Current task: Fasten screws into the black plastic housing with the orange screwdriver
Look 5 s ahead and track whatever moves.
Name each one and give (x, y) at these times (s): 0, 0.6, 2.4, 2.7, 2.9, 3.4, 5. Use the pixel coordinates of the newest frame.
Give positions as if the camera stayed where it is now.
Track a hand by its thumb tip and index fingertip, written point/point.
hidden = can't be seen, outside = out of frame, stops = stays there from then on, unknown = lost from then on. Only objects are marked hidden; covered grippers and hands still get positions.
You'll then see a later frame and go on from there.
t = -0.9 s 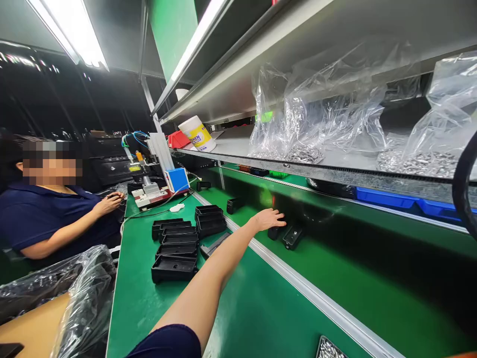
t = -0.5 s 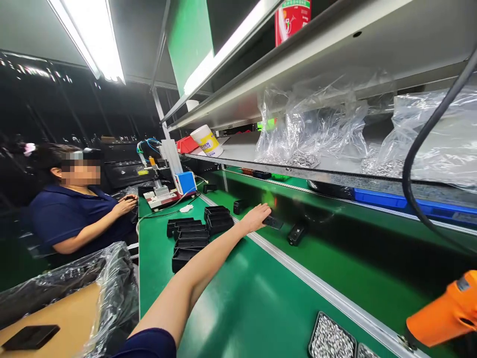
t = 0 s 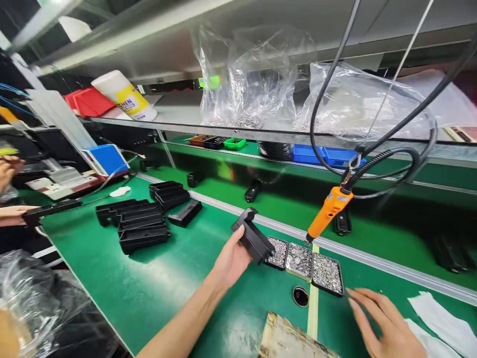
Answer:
black plastic housing: (253, 237) (263, 260) (262, 262) (262, 263) (261, 262) (259, 266) outside
left hand: (246, 225)/(254, 226) (253, 244)/(265, 243) (254, 247)/(265, 251) (253, 247)/(263, 250) (253, 247)/(263, 249) (263, 269)/(265, 253) outside/(337, 346)
right hand: (352, 304)/(347, 291) (323, 269)/(328, 272) unknown

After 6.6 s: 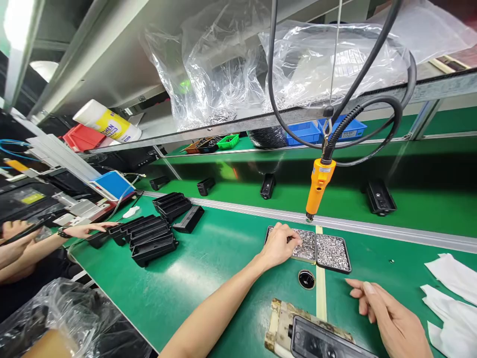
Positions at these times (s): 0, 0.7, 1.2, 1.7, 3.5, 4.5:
orange electric screwdriver: (318, 187) (318, 187) (318, 187) (318, 187) (318, 187) (325, 239)
left hand: (301, 240)/(302, 243) (311, 282)/(310, 284) (320, 352)/(322, 354) outside/(320, 351) (274, 240)/(278, 245) (303, 280)/(300, 261)
right hand: (364, 289)/(352, 288) (359, 288)/(354, 300) (358, 287)/(353, 301) (357, 287)/(362, 313) (335, 224)/(344, 204) (317, 215)/(312, 221)

